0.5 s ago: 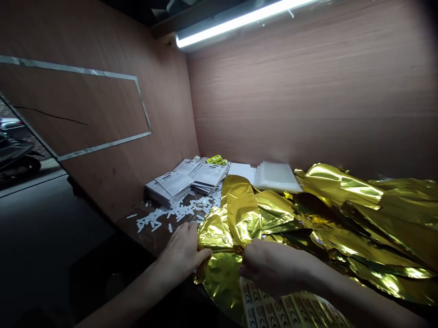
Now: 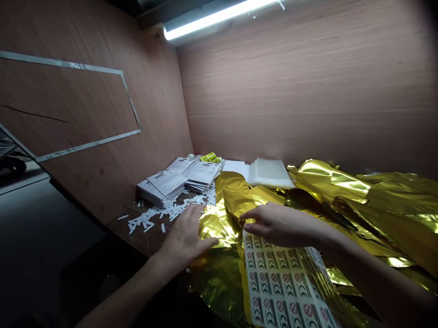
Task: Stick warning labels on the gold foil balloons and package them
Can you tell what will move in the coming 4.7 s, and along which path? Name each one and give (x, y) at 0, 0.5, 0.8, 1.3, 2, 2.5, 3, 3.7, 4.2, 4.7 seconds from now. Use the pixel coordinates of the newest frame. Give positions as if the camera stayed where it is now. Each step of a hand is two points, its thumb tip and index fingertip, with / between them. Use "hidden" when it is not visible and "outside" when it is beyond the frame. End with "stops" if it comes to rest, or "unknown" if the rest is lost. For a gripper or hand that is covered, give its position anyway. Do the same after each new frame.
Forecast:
gold foil balloon: (224, 230) (217, 221) (222, 213) (229, 238) (224, 244) (226, 246) (230, 245) (242, 238) (248, 236) (239, 234)
sheet of warning labels: (284, 281) (288, 277) (295, 273) (293, 303) (289, 306) (300, 307) (298, 307) (304, 297) hidden hidden
left hand: (217, 239)/(210, 212) (265, 248)/(255, 229) (245, 235)/(255, 239) (205, 269)/(211, 292) (188, 247)/(197, 231) (211, 237)/(203, 235) (216, 238)/(210, 228) (250, 302)/(217, 224) (274, 325)/(257, 236) (236, 251)/(241, 246)
right hand: (246, 225)/(241, 227) (247, 223)/(244, 218) (256, 214)/(258, 213) (256, 267)/(240, 267) (250, 267)/(235, 266) (245, 258)/(248, 264) (246, 258)/(250, 264) (265, 272)/(254, 269) unknown

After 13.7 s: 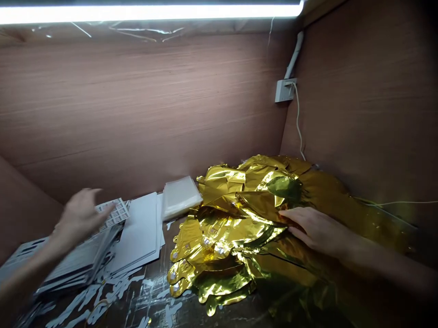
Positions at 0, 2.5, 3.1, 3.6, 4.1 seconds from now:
sheet of warning labels: (115, 213) (95, 226) stops
gold foil balloon: (222, 237) (198, 241) (194, 251) (197, 257) (201, 255)
left hand: (119, 204)/(102, 195) (161, 309)/(169, 292) (165, 311)/(179, 299) (147, 303)/(164, 288) (203, 307)/(214, 270)
right hand: (289, 227)/(279, 216) (220, 207)/(224, 215) (200, 258)/(196, 253) (212, 259)/(208, 246) unknown

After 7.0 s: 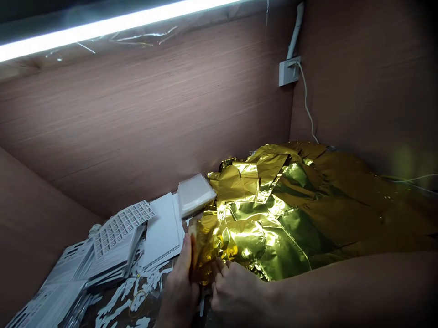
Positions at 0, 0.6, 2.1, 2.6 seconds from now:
gold foil balloon: (218, 244) (219, 238) (206, 245) (210, 256)
left hand: (190, 265)/(193, 243) (205, 271)/(219, 246) (228, 312)/(221, 249) (219, 296)/(217, 249)
right hand: (219, 307)/(223, 303) (234, 246)/(234, 242) (204, 226)/(201, 210) (191, 234)/(198, 234)

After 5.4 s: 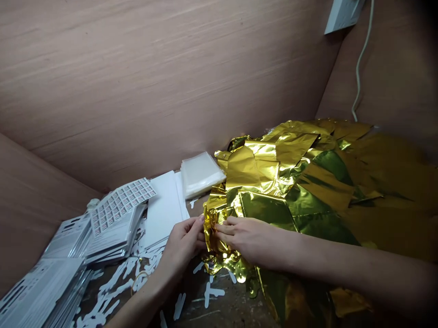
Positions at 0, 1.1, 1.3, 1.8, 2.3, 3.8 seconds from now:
gold foil balloon: (216, 232) (221, 233) (219, 233) (223, 235) (203, 241) (207, 237)
left hand: (208, 216)/(214, 224) (227, 250)/(218, 220) (248, 263)/(218, 220) (250, 267)/(214, 221) (200, 221)/(204, 228) (207, 231)/(202, 245)

